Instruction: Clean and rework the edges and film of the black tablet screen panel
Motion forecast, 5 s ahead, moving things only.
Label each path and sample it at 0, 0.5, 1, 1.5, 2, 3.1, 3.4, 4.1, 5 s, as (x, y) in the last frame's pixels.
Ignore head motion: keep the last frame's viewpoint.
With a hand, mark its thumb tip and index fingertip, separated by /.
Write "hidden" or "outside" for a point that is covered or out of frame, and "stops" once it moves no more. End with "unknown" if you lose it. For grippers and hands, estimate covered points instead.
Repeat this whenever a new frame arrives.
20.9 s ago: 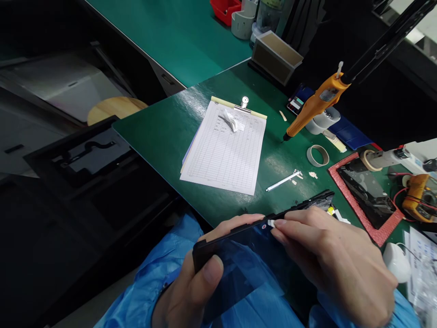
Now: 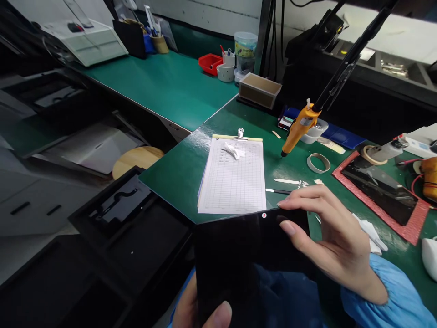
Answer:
black tablet screen panel: (254, 273) (252, 275) (237, 252) (209, 228) (220, 213) (233, 214) (236, 215) (274, 256) (267, 247)
right hand: (281, 215)/(278, 209) (279, 215)/(277, 208) (290, 197)/(289, 188) (272, 211)/(274, 222) (233, 277)/(250, 273) (235, 295)/(253, 312) (236, 306)/(257, 315) (277, 222)/(271, 227) (272, 244)/(259, 243)

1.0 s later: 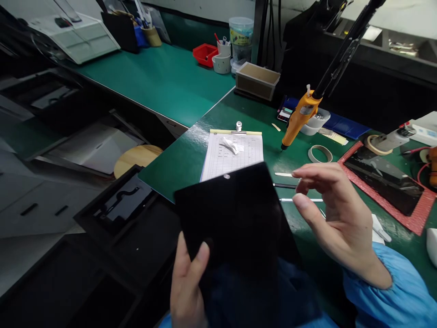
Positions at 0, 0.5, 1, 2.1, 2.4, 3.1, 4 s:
black tablet screen panel: (239, 246) (211, 224) (221, 209) (234, 210) (237, 210) (276, 250) (269, 241)
left hand: (200, 229)/(190, 207) (178, 229)/(178, 231) (187, 209)/(180, 197) (166, 212)/(204, 207) (194, 215)/(210, 208) (264, 245)/(267, 232) (248, 245)/(254, 228)
right hand: (290, 191)/(288, 181) (272, 206)/(274, 216) (233, 272)/(250, 268) (237, 288)/(254, 305) (239, 298)/(258, 307) (277, 216)/(270, 221) (272, 238)/(258, 237)

